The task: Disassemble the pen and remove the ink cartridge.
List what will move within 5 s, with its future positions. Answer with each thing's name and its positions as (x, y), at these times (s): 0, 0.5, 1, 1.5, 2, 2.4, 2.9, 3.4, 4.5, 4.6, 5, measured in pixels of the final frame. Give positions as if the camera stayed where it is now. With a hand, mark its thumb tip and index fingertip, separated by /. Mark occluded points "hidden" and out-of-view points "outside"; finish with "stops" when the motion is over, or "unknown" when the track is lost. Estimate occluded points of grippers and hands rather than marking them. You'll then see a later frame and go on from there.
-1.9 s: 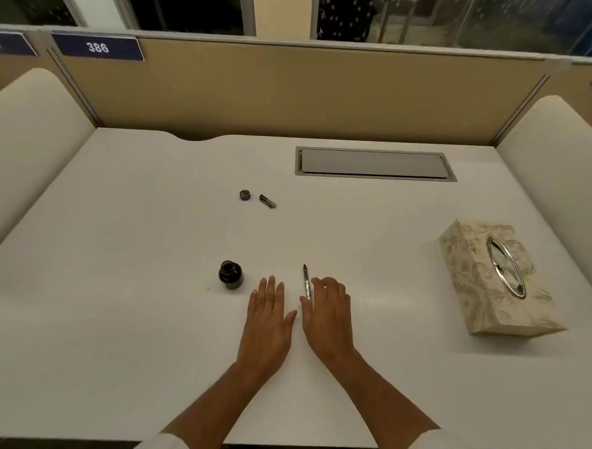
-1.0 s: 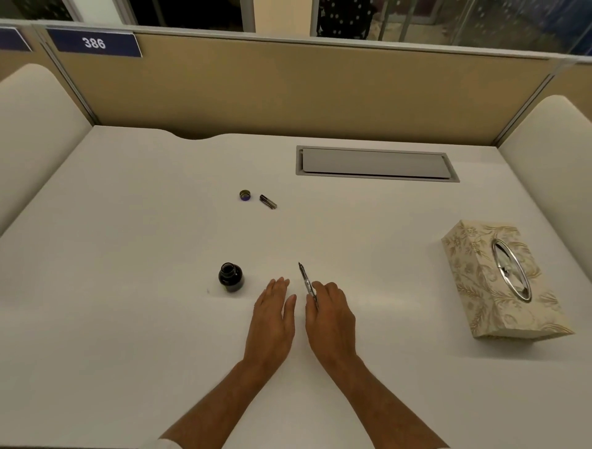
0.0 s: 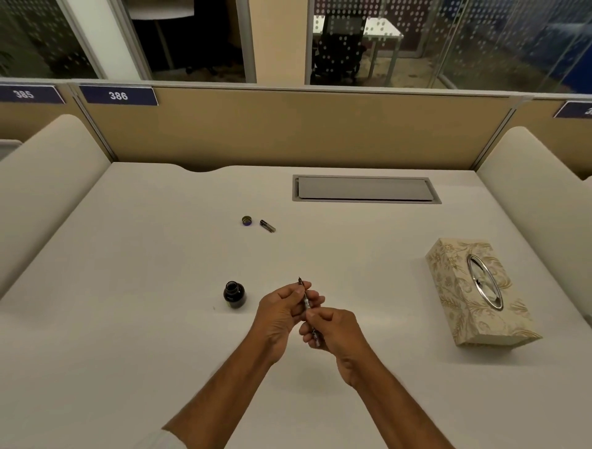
silver pen barrel: (314, 329) (319, 321) (319, 324) (317, 328) (316, 327) (316, 328) (315, 324) (315, 325) (317, 325) (319, 327) (314, 300)
red-tipped ink cartridge with pen nib: (304, 293) (304, 291) (303, 293) (304, 292) (305, 291) (305, 290) (305, 288) (304, 287) (292, 276) (287, 271) (276, 289)
left hand: (300, 290)/(309, 287) (302, 284)/(308, 282) (301, 285)/(308, 283) (301, 283)/(308, 281) (304, 282)/(310, 280) (306, 281)/(310, 280) (307, 279)/(310, 278) (305, 278)/(309, 276) (285, 257)/(288, 255) (278, 251)/(280, 249) (269, 269)/(273, 267)
right hand: (309, 310)/(298, 320) (317, 307)/(311, 312) (315, 309)/(309, 313) (310, 313)/(308, 312) (312, 313)/(307, 314) (309, 311)/(306, 317) (311, 306)/(301, 318) (308, 305)/(304, 317) (314, 328)/(313, 330) (316, 329)/(316, 332) (315, 302)/(316, 307)

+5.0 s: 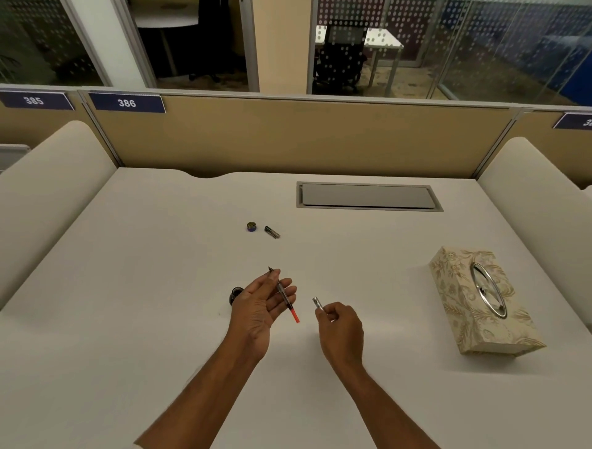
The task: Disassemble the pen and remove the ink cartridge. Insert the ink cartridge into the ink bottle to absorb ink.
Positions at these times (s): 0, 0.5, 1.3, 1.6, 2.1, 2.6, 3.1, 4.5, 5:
silver pen barrel: (320, 306) (310, 306) (309, 311) (307, 311) (304, 309) (297, 304) (297, 304) hidden hidden
red-tipped ink cartridge with pen nib: (284, 295) (274, 312) (276, 316) (275, 317) (273, 321) (265, 319) (251, 306) (244, 291) (241, 290)
left hand: (277, 276)/(280, 274) (268, 292)/(271, 289) (271, 295)/(274, 293) (270, 296)/(273, 294) (268, 300)/(271, 298) (258, 301)/(262, 299) (246, 294)/(252, 296) (245, 291)/(256, 287) (242, 289)/(251, 286)
right hand: (321, 309)/(322, 314) (309, 307)/(312, 314) (306, 310)/(316, 310) (304, 311)/(316, 310) (301, 310)/(315, 308) (292, 304)/(296, 314) (262, 313)/(262, 329) (250, 291)/(252, 298) (247, 286)/(247, 294)

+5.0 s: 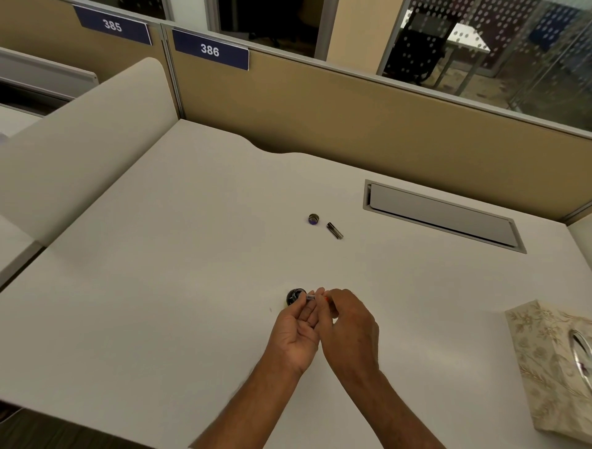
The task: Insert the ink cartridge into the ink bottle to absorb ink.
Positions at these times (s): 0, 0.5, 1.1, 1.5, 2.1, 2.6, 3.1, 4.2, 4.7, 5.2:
right hand: (323, 297)/(322, 307) (323, 295)/(319, 299) (321, 297)/(318, 302) (323, 292)/(319, 302) (326, 296)/(315, 294) (324, 291)/(322, 299) (323, 290)/(320, 295) stops

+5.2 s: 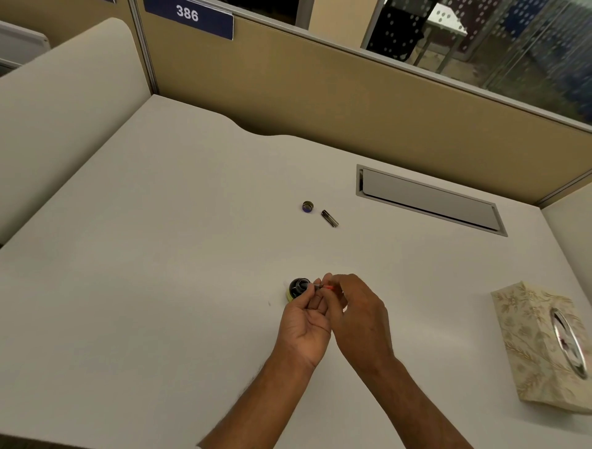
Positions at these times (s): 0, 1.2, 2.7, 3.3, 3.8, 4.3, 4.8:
right hand: (329, 289)/(326, 286) (328, 285)/(329, 292) (330, 284)/(324, 285) (332, 283)/(326, 280) (334, 288)/(324, 281) (333, 284)/(333, 297) (331, 284)/(332, 296)

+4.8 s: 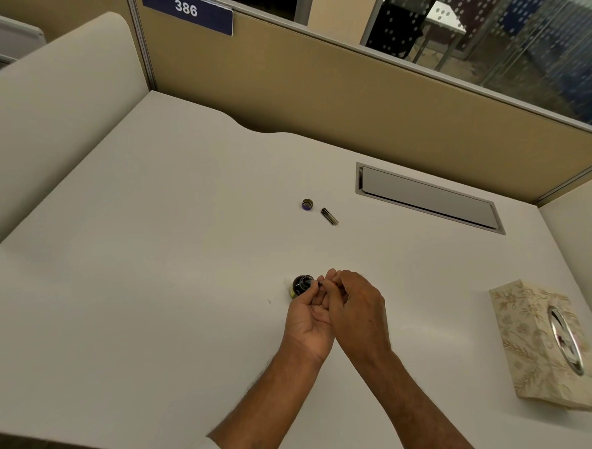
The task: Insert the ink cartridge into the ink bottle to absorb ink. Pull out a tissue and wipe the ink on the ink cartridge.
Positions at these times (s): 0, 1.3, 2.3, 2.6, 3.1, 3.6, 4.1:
red-tipped ink cartridge with pen nib: (321, 284) (330, 289) (337, 301) (351, 305) (422, 323) (520, 358) (539, 362)
left hand: (320, 282)/(332, 275) (325, 286)/(337, 283) (343, 297)/(343, 297) (358, 304)/(360, 304) (432, 317)/(427, 313) (532, 353)/(518, 347) (547, 355)/(541, 351)
right hand: (332, 282)/(333, 294) (343, 293)/(342, 302) (347, 331)/(345, 342) (354, 339)/(352, 350) (449, 344)/(442, 364) (586, 365)/(586, 380) (579, 353)/(587, 351)

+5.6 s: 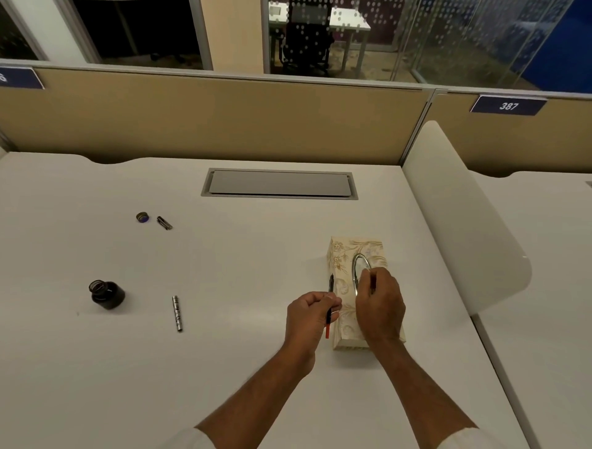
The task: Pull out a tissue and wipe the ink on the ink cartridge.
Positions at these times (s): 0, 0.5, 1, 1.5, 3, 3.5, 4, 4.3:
red-tipped ink cartridge with pen nib: (329, 306) (328, 305) (307, 301) (248, 336) (130, 376) (119, 391) (136, 386) (155, 375)
ink-stained white tissue: (363, 269) (364, 266) (335, 268) (261, 302) (130, 334) (140, 342) (177, 328) (164, 341)
left hand: (335, 296)/(339, 298) (333, 294)/(339, 297) (308, 289)/(315, 292) (247, 320)/(262, 322) (140, 336)/(166, 353) (141, 354)/(148, 377) (155, 363)/(167, 387) (159, 356)/(184, 374)
right hand: (368, 272)/(367, 279) (362, 274)/(367, 273) (338, 269)/(340, 268) (270, 292)/(267, 291) (117, 319)/(125, 315) (132, 337)/(147, 307) (175, 304)/(164, 320) (149, 349)/(154, 362)

